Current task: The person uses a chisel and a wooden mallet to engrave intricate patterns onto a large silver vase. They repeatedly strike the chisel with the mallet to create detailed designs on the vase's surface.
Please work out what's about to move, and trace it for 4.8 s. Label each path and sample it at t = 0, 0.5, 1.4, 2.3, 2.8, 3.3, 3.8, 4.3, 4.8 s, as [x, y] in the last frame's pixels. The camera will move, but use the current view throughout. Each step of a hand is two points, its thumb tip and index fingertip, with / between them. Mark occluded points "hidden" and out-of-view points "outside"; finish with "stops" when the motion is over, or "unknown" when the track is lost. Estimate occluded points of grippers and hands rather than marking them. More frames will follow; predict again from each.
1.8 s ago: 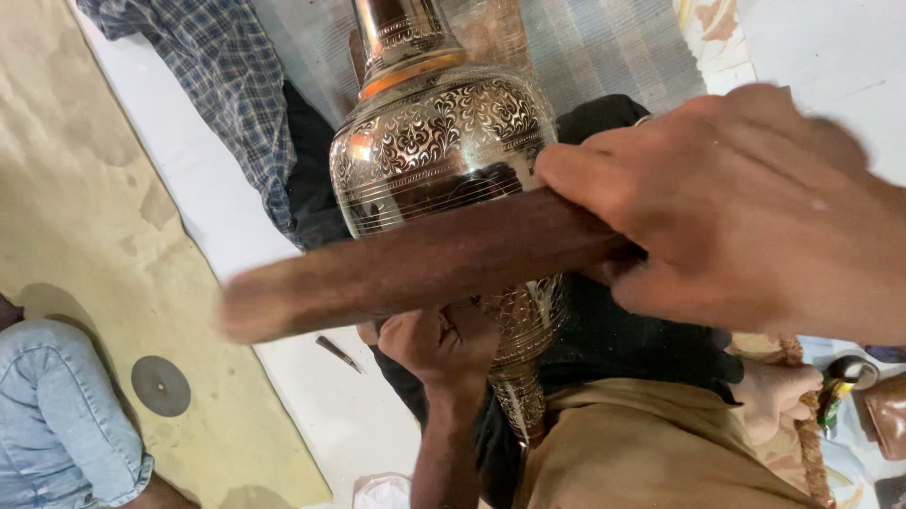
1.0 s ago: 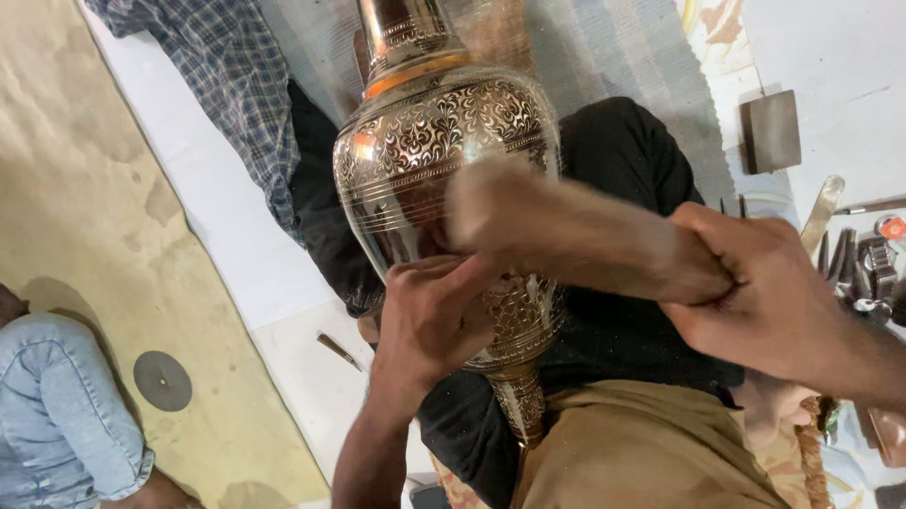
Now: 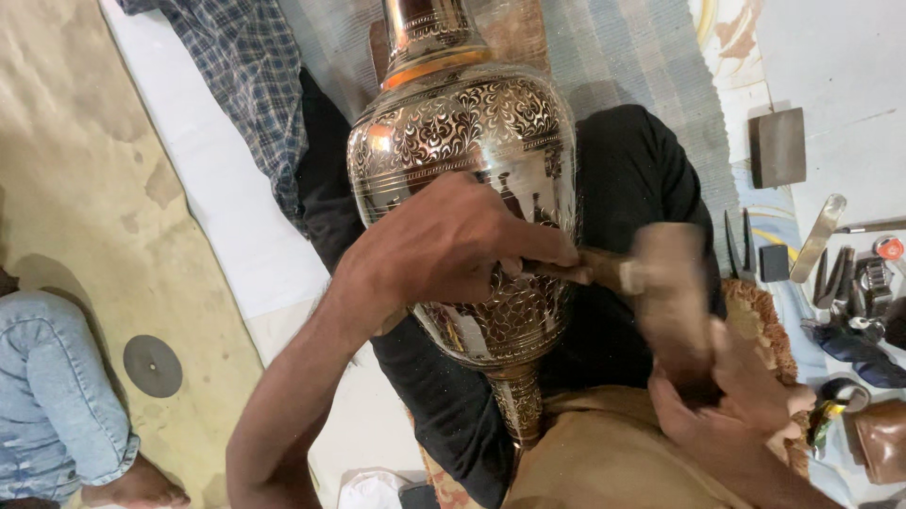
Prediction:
wooden mallet stick: [677, 311] [647, 175] [450, 246] [423, 224] [586, 171] [661, 268] [639, 216] [520, 172] [473, 201]
small metal chisel: [552, 270] [514, 243] [479, 293] [482, 281] [453, 239] [529, 233] [512, 228] [447, 234] [452, 253]
left hand: [499, 251]/[575, 252] [460, 280]/[508, 232] [450, 296]/[422, 268] [450, 265]/[460, 239] [463, 244]/[445, 220] [465, 252]/[535, 208] [476, 254]/[530, 209] [440, 271]/[415, 217] [440, 270]/[440, 239]
right hand: [663, 364]/[714, 318] [696, 274]/[718, 155] [667, 240]/[496, 212] [626, 238]/[474, 184] [652, 268]/[628, 166] [669, 345]/[696, 277] [706, 278]/[705, 183] [672, 201]/[552, 117] [621, 228]/[483, 150]

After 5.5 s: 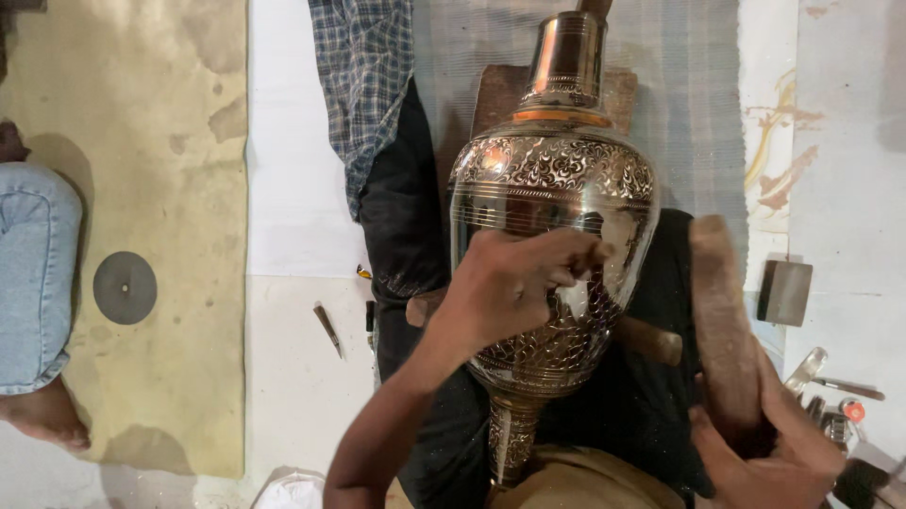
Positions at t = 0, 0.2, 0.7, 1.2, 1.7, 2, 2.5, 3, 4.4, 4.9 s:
wooden mallet stick: [725, 336] [696, 324] [621, 201] [640, 244] [652, 318] [711, 295] [676, 338] [654, 367] [685, 344] [659, 322]
small metal chisel: [586, 260] [556, 262] [551, 255] [486, 263] [578, 289] [584, 292] [625, 315] [613, 330] [622, 315] [594, 285]
left hand: [546, 277]/[601, 243] [520, 286]/[557, 241] [514, 274]/[541, 237] [505, 272]/[480, 243] [549, 289]/[582, 270] [545, 297]/[585, 272] [561, 295]/[640, 306] [558, 304]/[635, 321] [554, 299]/[627, 297] [544, 282]/[600, 264]
right hand: [700, 413]/[744, 347] [681, 401]/[724, 332] [702, 311]/[649, 200] [655, 340]/[677, 254] [670, 404]/[702, 344] [723, 368]/[753, 288] [665, 416]/[700, 362] [647, 418]/[693, 378] [690, 415]/[721, 360] [715, 417]/[725, 336]

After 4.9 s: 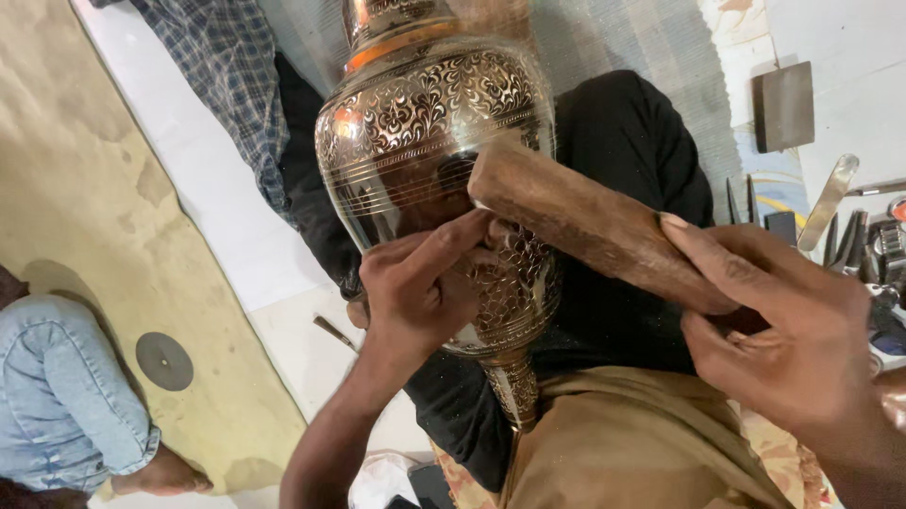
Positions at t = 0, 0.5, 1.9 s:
wooden mallet stick: [606, 230] [629, 196] [630, 178]
right hand: [697, 316]/[681, 223] [698, 304]/[693, 213] [715, 272]/[698, 183]

